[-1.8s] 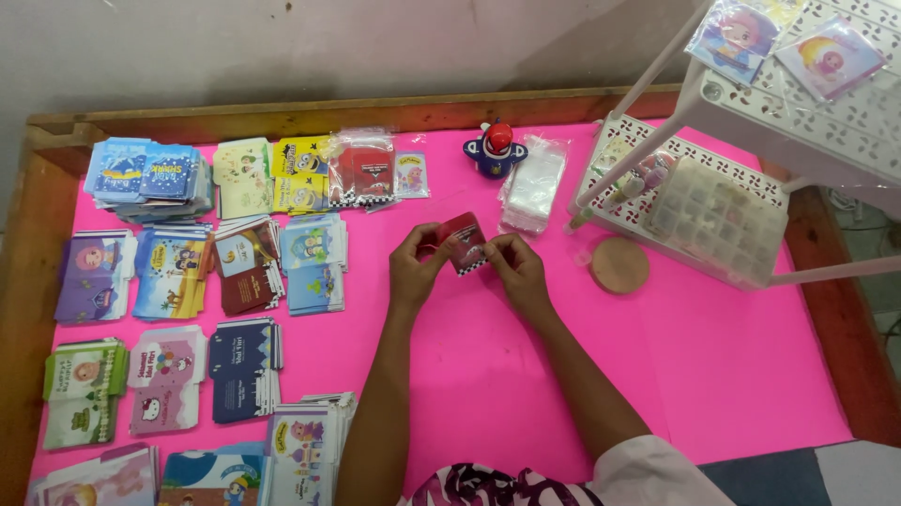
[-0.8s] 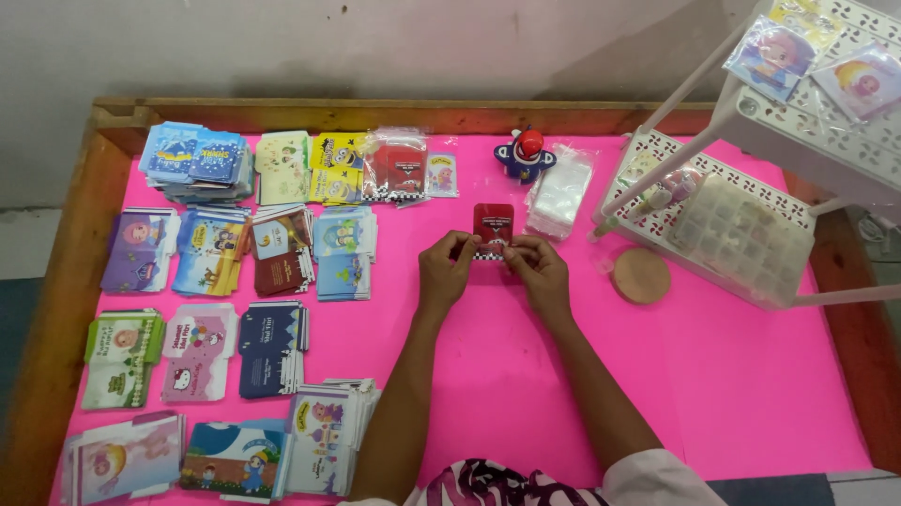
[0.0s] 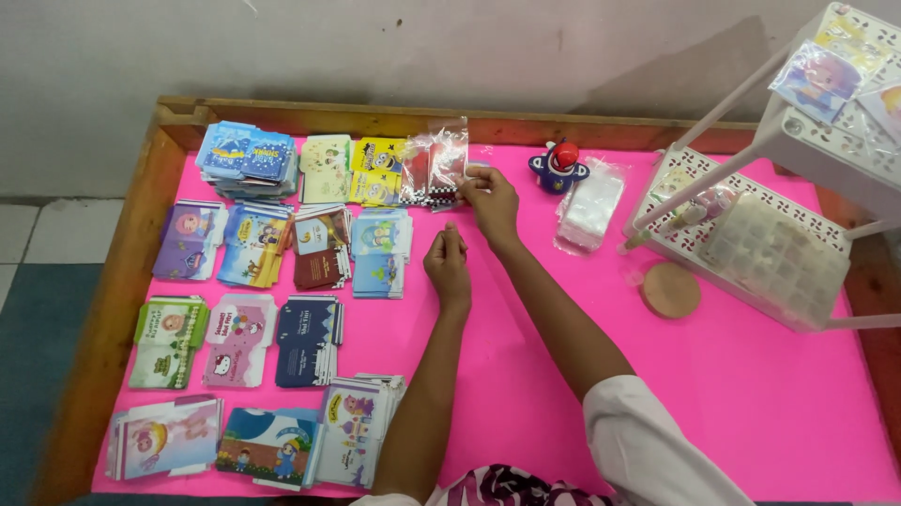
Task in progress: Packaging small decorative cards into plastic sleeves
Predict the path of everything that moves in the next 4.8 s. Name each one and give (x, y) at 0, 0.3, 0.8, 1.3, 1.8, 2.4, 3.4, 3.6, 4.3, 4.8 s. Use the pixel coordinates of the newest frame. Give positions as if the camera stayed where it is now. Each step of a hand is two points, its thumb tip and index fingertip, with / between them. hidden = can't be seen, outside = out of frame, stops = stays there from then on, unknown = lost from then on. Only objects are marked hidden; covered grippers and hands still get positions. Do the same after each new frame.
light blue card envelope with white inside: (374, 256) (374, 256) (374, 256) (375, 253) (381, 266) (390, 260) (513, 246) (506, 258) (505, 244) (506, 242)
glue stick: (635, 242) (635, 242) (635, 242) (635, 242) (635, 242) (635, 242) (635, 242) (635, 242) (641, 235) (545, 258)
left hand: (450, 226)/(465, 252) (453, 224)/(468, 250) (452, 220)/(461, 242) (354, 248)/(345, 240) (359, 263)/(352, 258) (361, 254)/(355, 258) (475, 228)/(480, 214) (493, 244)/(502, 226) (494, 243)/(500, 232) (492, 258)/(502, 240)
right hand: (455, 181)/(466, 172) (449, 184)/(462, 183) (469, 216)/(475, 216) (394, 237)/(413, 226) (399, 255)/(410, 239) (412, 252)/(418, 248) (541, 272)/(536, 259) (533, 277)/(522, 270) (626, 234)/(663, 227) (536, 261)/(549, 246)

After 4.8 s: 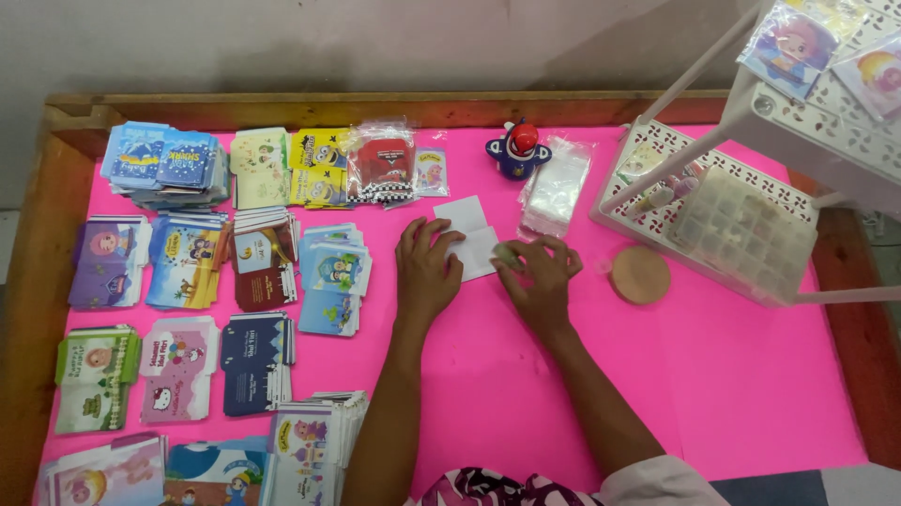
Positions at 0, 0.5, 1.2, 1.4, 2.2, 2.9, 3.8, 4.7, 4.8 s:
glue stick: (507, 256) (496, 260) (507, 257) (480, 273) (509, 254) (505, 259) (495, 273) (505, 259) (496, 264)
right hand: (496, 262)/(509, 245) (486, 267)/(497, 255) (498, 261)/(506, 250) (474, 278)/(476, 263) (498, 258)/(505, 246) (497, 263)/(501, 251) (486, 279)/(490, 267) (495, 263)/(502, 253) (491, 271)/(496, 259)

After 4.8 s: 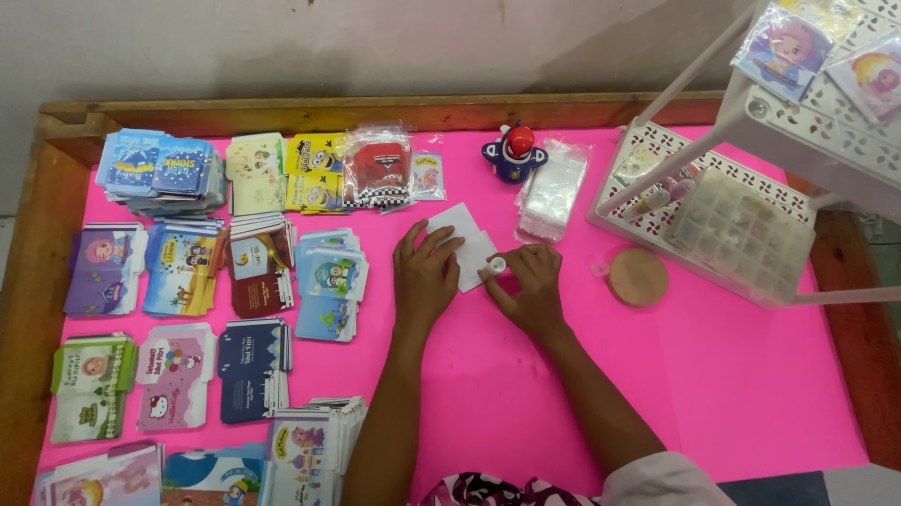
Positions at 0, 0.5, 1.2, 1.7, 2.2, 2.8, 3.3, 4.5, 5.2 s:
glue stick: (493, 267) (499, 266) (507, 257) (481, 282) (507, 257) (506, 264) (544, 238) (598, 231) (598, 231)
left hand: (450, 257)/(461, 243) (450, 257)/(461, 242) (450, 256)/(462, 241) (464, 255)/(461, 240) (463, 267)/(471, 249) (464, 268)/(471, 250) (465, 268)/(474, 250) (457, 254)/(466, 242) (472, 301)/(464, 264)
right hand: (487, 273)/(492, 262) (492, 275)/(494, 261) (500, 264)/(506, 253) (472, 289)/(476, 277) (500, 263)/(504, 251) (500, 272)/(505, 261) (537, 249)/(561, 228) (612, 248)/(649, 247) (477, 297)/(482, 273)

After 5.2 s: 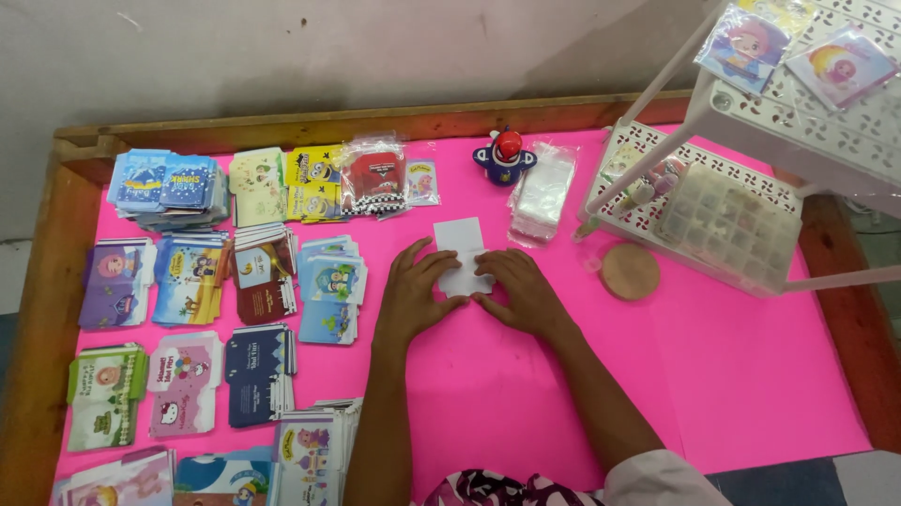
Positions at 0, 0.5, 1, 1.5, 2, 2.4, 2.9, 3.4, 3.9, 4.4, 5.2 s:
left hand: (468, 300)/(459, 264) (452, 285)/(457, 274) (448, 286)/(457, 265) (448, 288)/(455, 266) (444, 289)/(454, 264) (443, 291)/(453, 263) (463, 286)/(455, 263) (459, 287)/(455, 263) (451, 293)/(456, 258) (452, 290)/(451, 263) (475, 283)/(461, 277)
right hand: (473, 296)/(477, 272) (476, 284)/(476, 275) (476, 290)/(464, 286) (494, 272)/(485, 287) (488, 277)/(475, 283) (489, 290)/(480, 287) (493, 277)/(491, 288) (492, 278)/(487, 289) (488, 280)/(484, 289) (489, 285)/(488, 290) (490, 265)/(501, 245)

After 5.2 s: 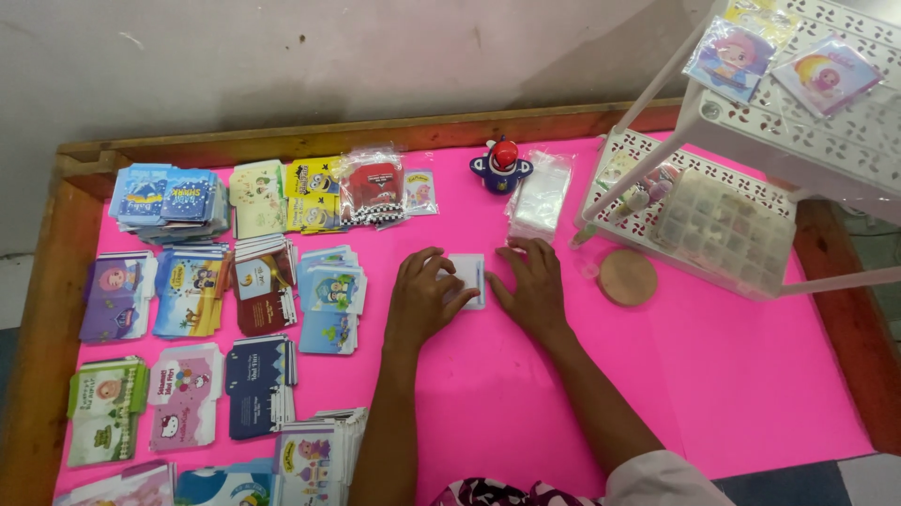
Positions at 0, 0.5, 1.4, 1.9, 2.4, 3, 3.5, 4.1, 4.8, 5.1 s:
light blue card envelope with white inside: (455, 281) (465, 288) (469, 292) (471, 292) (469, 293) (450, 275) (446, 266) stops
left hand: (473, 291)/(459, 285) (463, 284)/(457, 261) (456, 280)/(463, 270) (460, 288)/(469, 272) (454, 287)/(464, 278) (456, 276)/(455, 264) (481, 285)/(455, 267) (473, 287)/(453, 269) stops
right hand: (488, 272)/(499, 252) (482, 276)/(481, 260) (483, 277)/(479, 271) (483, 277)/(478, 274) (493, 277)/(485, 267) (487, 287)/(482, 283) (495, 286)/(483, 274) (489, 277)/(476, 270) (490, 279)/(474, 267) (490, 283)/(470, 266)

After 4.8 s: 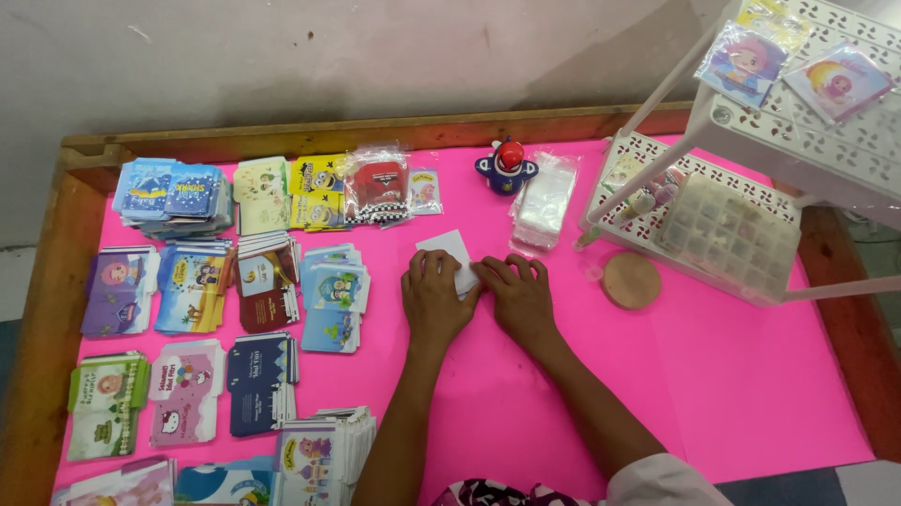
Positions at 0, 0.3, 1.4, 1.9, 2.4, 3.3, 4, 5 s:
light blue card envelope with white inside: (448, 266) (448, 266) (446, 270) (452, 271) (461, 282) (459, 286) (468, 290) (468, 292)
left hand: (477, 289)/(457, 271) (475, 286)/(456, 271) (433, 263)/(425, 248) (445, 268)/(431, 244) (449, 264)/(455, 260) (447, 277)/(457, 269) (465, 276)/(457, 274) (460, 277)/(454, 278)

